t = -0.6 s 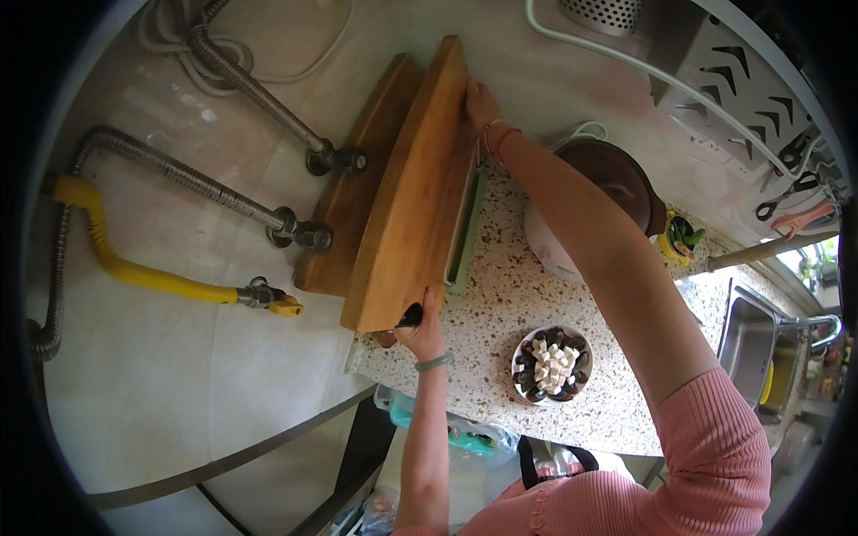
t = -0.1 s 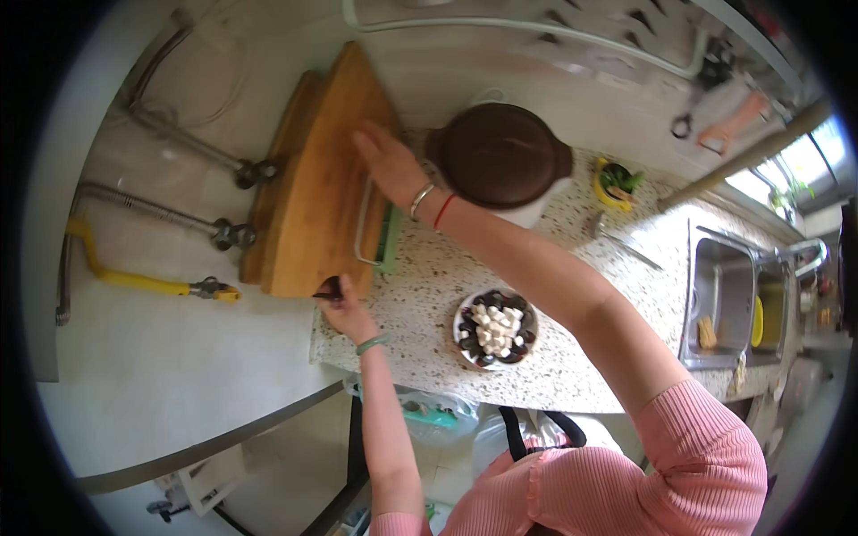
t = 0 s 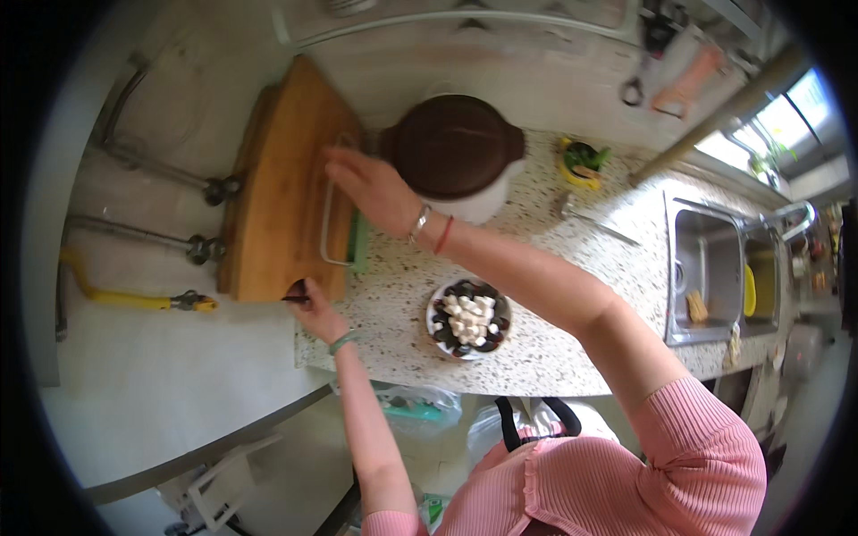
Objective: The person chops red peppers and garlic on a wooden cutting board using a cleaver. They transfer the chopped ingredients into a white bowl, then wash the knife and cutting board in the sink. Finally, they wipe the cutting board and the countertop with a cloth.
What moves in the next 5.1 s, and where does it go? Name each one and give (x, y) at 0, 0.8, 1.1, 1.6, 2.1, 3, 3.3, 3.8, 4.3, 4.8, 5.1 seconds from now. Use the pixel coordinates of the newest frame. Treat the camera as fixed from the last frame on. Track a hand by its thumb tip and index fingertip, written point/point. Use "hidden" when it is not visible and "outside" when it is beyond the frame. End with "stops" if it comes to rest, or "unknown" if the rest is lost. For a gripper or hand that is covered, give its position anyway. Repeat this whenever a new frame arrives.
large wooden cutting board: (292, 188) (326, 192) stops
cream dishcloth: (733, 346) (728, 340) (713, 344) (648, 317) (607, 269) (637, 207) (647, 288) (561, 230) (603, 279) (577, 338) (636, 289)
steel ladle: (594, 221) (594, 221) (594, 221) (594, 221) (594, 221) (683, 237) (670, 241) (634, 223) (634, 214) (640, 223) (640, 223)
white bowl of tofu and century egg: (468, 319) (468, 319) (468, 319) (468, 319) (468, 319) (468, 319) (468, 319) (468, 319) (468, 319) (477, 311) (538, 302)
left hand: (308, 280)/(295, 281) (667, 346)/(668, 334) (679, 338)/(675, 326) (630, 340)/(633, 315) (589, 286)/(583, 263) (637, 225)/(631, 201) (640, 310)/(647, 287) (572, 238)/(562, 214) (500, 345)/(485, 344) (481, 341)/(463, 340) (535, 338)/(506, 334)
right hand: (335, 169)/(332, 154) (718, 352)/(730, 339) (690, 352)/(696, 331) (656, 314)/(659, 310) (666, 276)/(668, 262) (685, 278)/(688, 274) (674, 286)/(677, 283) (647, 263)/(648, 258) (634, 263)/(640, 245) (589, 360)/(574, 343) (643, 310)/(635, 287)

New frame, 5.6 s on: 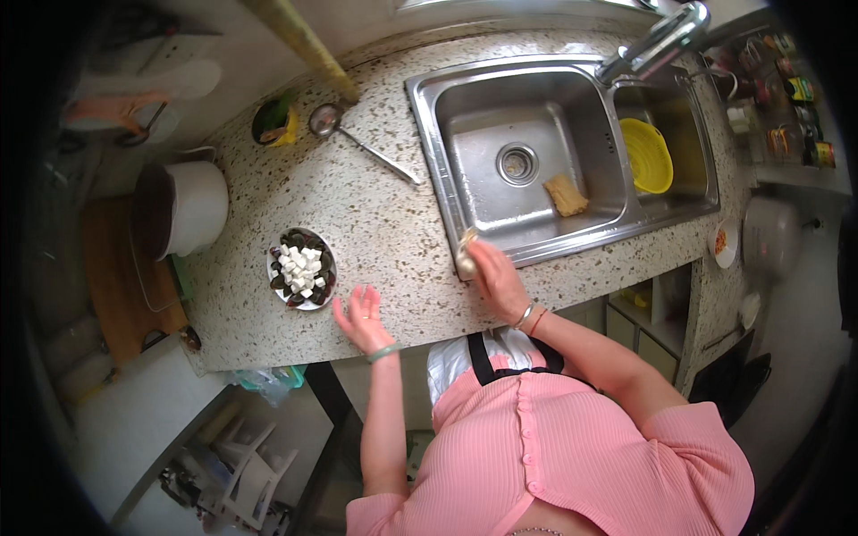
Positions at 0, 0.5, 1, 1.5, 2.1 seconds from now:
cream dishcloth: (466, 253) (447, 211) (545, 185) (545, 139) (543, 127)
left hand: (353, 296)/(339, 293) (455, 239)/(442, 222) (527, 181)/(521, 169) (524, 116)/(525, 130) (552, 110)/(537, 107)
right hand: (474, 276)/(472, 246) (452, 242)/(447, 212) (550, 177)/(533, 167) (629, 69)/(630, 75) (550, 155)/(547, 125)

